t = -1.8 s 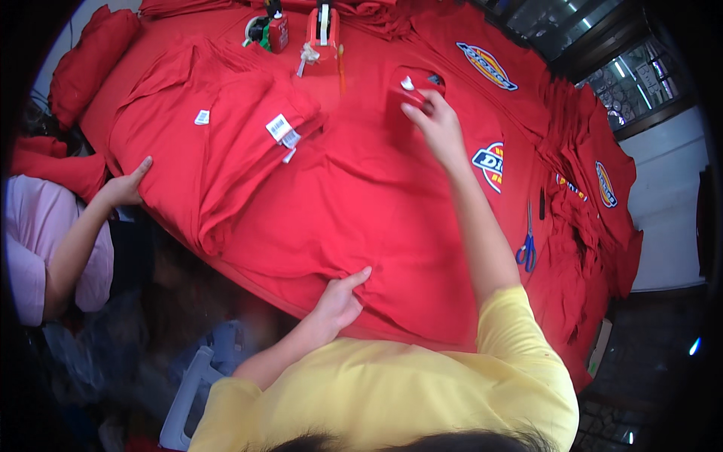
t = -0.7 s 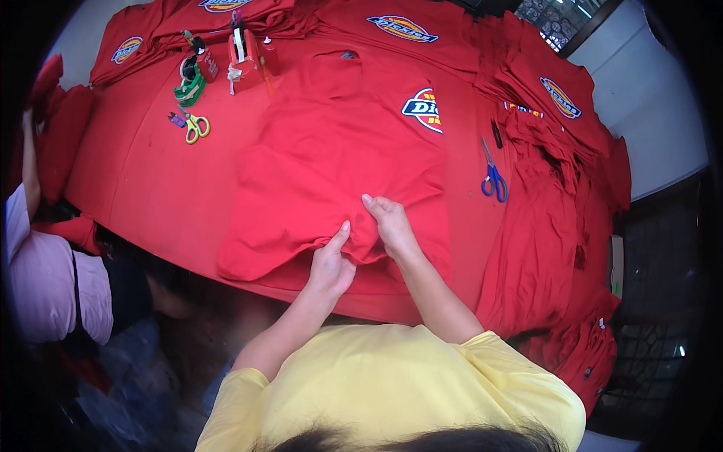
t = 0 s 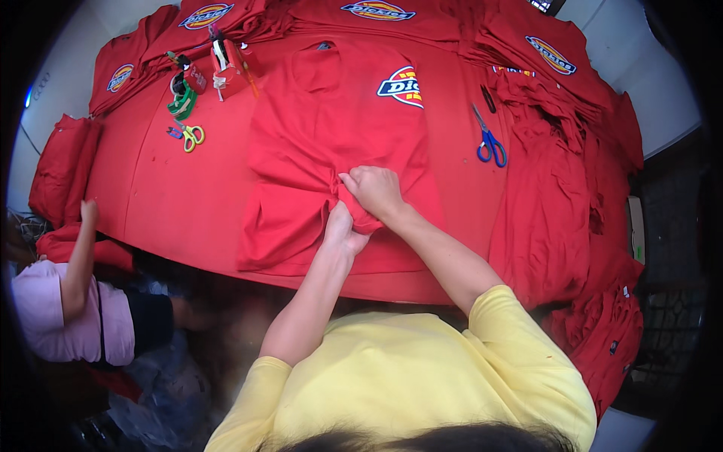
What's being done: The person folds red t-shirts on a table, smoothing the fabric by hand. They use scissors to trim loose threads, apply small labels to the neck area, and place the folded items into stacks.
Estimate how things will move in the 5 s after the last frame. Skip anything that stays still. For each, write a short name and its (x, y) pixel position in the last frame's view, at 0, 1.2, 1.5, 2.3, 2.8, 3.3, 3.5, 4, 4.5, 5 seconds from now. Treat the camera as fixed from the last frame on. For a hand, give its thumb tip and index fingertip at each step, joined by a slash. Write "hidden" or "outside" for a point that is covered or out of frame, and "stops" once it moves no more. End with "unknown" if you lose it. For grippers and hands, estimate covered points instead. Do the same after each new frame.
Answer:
small red bottle with white nozzle: (247, 60) (247, 60) (247, 60) (247, 60) (247, 60) (247, 60) (253, 61) (338, 138) (320, 144) (314, 149)
red sleeveless Dickies shirt: (337, 153) (337, 156) (335, 157) (332, 168) (321, 156) (305, 142) (309, 145) (311, 134) (311, 136) (310, 140)
left hand: (345, 184)/(359, 183) (338, 206)/(350, 205) (311, 215)/(340, 206) (250, 195)/(254, 203) (264, 175)/(261, 183) (274, 163)/(284, 157) (284, 158)/(290, 154) (270, 160)/(292, 151) stops
right hand: (336, 187)/(348, 196) (331, 212)/(340, 213) (360, 179)/(371, 182) (316, 106)/(323, 85) (319, 93)/(329, 72) (257, 76)/(269, 53) (255, 63)/(267, 53) (347, 127)/(346, 124) (326, 135)/(329, 130) (323, 144)/(325, 137)

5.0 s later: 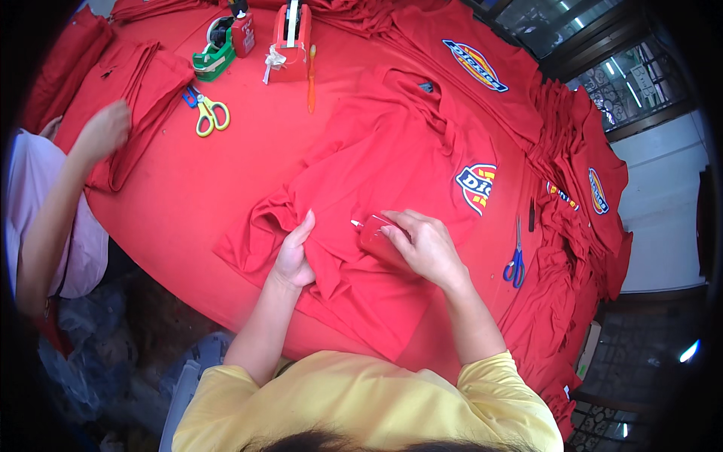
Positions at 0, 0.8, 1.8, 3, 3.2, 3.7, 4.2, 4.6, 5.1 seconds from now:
small red bottle with white nozzle: (384, 240) (386, 231) (324, 42) stops
red sleeveless Dickies shirt: (367, 203) (365, 198) (354, 210) (393, 223) (393, 234) (401, 208) (394, 216) (396, 218) (400, 223)
left hand: (308, 211)/(340, 207) (310, 211)/(342, 206) (318, 214)/(346, 209) (389, 196)/(405, 199) (395, 199)/(408, 202) (390, 190)/(402, 199) (383, 190)/(406, 194) (377, 187)/(397, 194) (373, 187)/(407, 188)
right hand: (389, 228)/(390, 214) (395, 216)/(397, 205) (341, 60)/(355, 56) (375, 203)/(375, 197) (370, 204)/(373, 200) (350, 207)/(369, 216) (402, 180)/(405, 175) (441, 177)/(415, 181) (441, 182)/(423, 188)

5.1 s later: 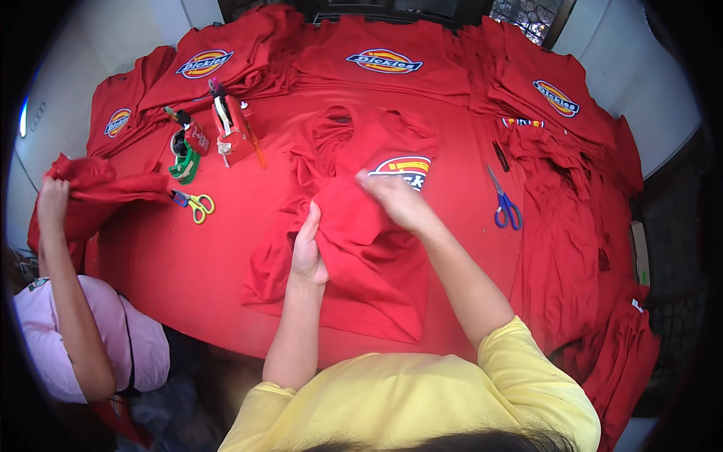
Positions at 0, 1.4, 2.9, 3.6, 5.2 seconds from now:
red sleeveless Dickies shirt: (352, 220) (351, 214) (361, 273) (366, 261) (439, 235)
left hand: (311, 203)/(343, 192) (338, 215)/(351, 212) (153, 319)/(164, 287) (351, 373)/(346, 369) unknown
right hand: (367, 173)/(366, 186) (318, 236)/(328, 233) (539, 200)/(535, 194) (483, 258)/(499, 248) unknown

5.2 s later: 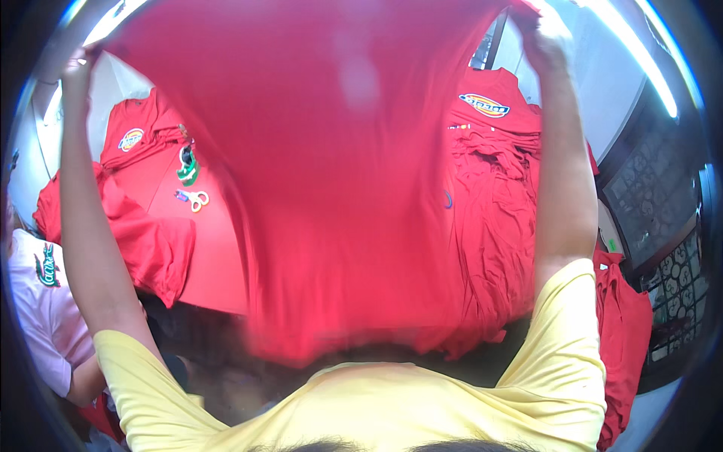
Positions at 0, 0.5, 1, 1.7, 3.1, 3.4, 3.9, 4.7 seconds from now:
red sleeveless Dickies shirt: (333, 158) (345, 228) (339, 251) (345, 256) (338, 242) (342, 249) (340, 247) (347, 249)
black thread snips: (436, 155) (436, 155) (436, 155) (436, 155) (436, 155) (436, 155) (436, 155) (393, 155)
left hand: (95, 59)/(98, 47) (200, 313)/(208, 306) (246, 280)/(236, 277) (288, 177)/(282, 174) (296, 188)/(297, 177) (316, 189)/(314, 184) (321, 186)/(318, 186) (324, 182)/(323, 178)
right hand: (521, 15)/(522, 12) (487, 294)/(482, 285) (434, 267)/(434, 254) (380, 163)/(385, 160) (355, 184)/(350, 177) (359, 188)/(352, 181) (347, 180)/(342, 172) (399, 157)/(397, 157)

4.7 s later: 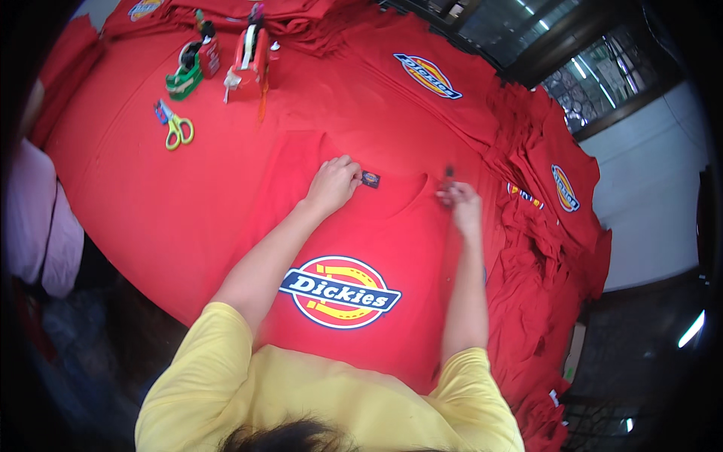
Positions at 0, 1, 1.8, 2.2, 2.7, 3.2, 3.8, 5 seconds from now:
red sleeveless Dickies shirt: (342, 271) (341, 275) (338, 272) (337, 280) (397, 362) (519, 231) (560, 180) (560, 180)
black thread snips: (448, 184) (367, 202) (491, 200) (491, 212) stops
red sleeveless Dickies shirt: hidden hidden hidden hidden hidden hidden (505, 327) (402, 371)
left hand: (355, 180)/(355, 173) (352, 177)/(351, 177) (167, 235)/(163, 251) (199, 323)/(188, 321) (84, 264)/(69, 216) (508, 7)/(497, 4) (527, 178)/(527, 155) (347, 332)/(358, 320)
right hand: (454, 192)/(451, 188) (371, 193)/(359, 198) (489, 205)/(498, 202) (435, 354)/(446, 359) (544, 413)/(550, 403) (639, 288)/(639, 280) (601, 252)/(602, 250) (336, 380)/(342, 364)

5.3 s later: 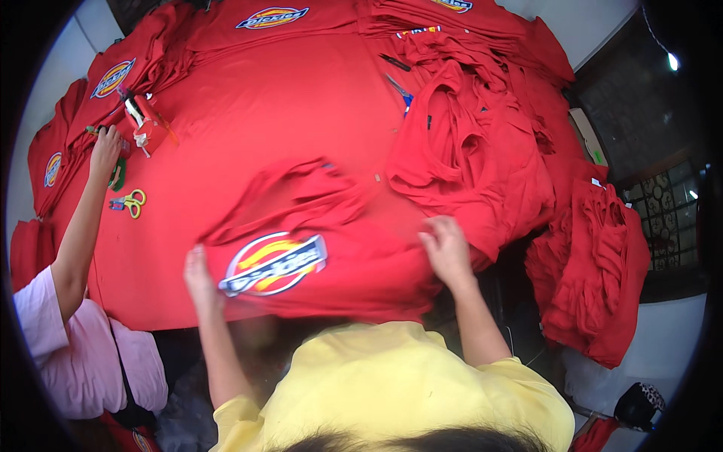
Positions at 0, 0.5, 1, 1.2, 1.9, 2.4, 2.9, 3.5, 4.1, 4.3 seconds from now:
red sleeveless Dickies shirt: (311, 251) (249, 260) (328, 316) (317, 291) (343, 223) (341, 220) (338, 219) (339, 218) stops
left hand: (197, 246)/(203, 241) (220, 200)/(204, 202) (168, 328)/(193, 327) (152, 321)/(166, 306) (245, 174)/(239, 169) (247, 185)/(241, 176) stops
right hand: (429, 234)/(432, 223) (269, 248)/(285, 231) (490, 228)/(476, 190) (504, 253)/(498, 224) (514, 85)/(511, 83) (496, 77)/(499, 76) (498, 80)/(497, 75) (500, 81)/(499, 80) (515, 84)/(516, 84) (505, 78)/(514, 82)

